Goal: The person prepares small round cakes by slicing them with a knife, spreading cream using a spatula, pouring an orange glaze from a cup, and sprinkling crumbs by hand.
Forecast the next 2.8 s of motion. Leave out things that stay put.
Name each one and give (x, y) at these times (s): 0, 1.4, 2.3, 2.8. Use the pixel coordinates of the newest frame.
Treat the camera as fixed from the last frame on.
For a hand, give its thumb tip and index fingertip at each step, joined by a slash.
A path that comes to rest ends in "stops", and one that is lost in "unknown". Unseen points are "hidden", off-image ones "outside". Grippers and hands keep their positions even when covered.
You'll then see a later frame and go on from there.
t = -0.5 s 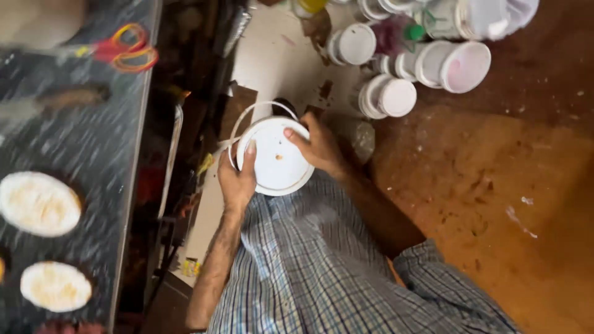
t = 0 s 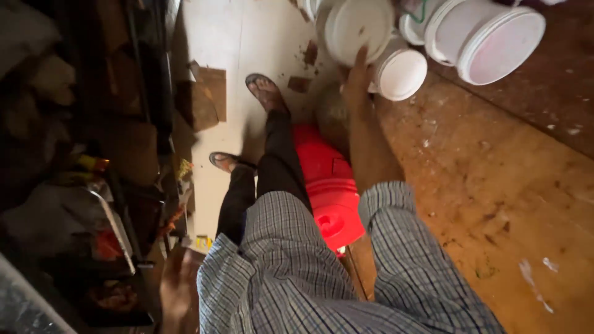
left hand: (188, 257)/(185, 249) outside outside outside
right hand: (364, 48)/(366, 45) outside outside outside

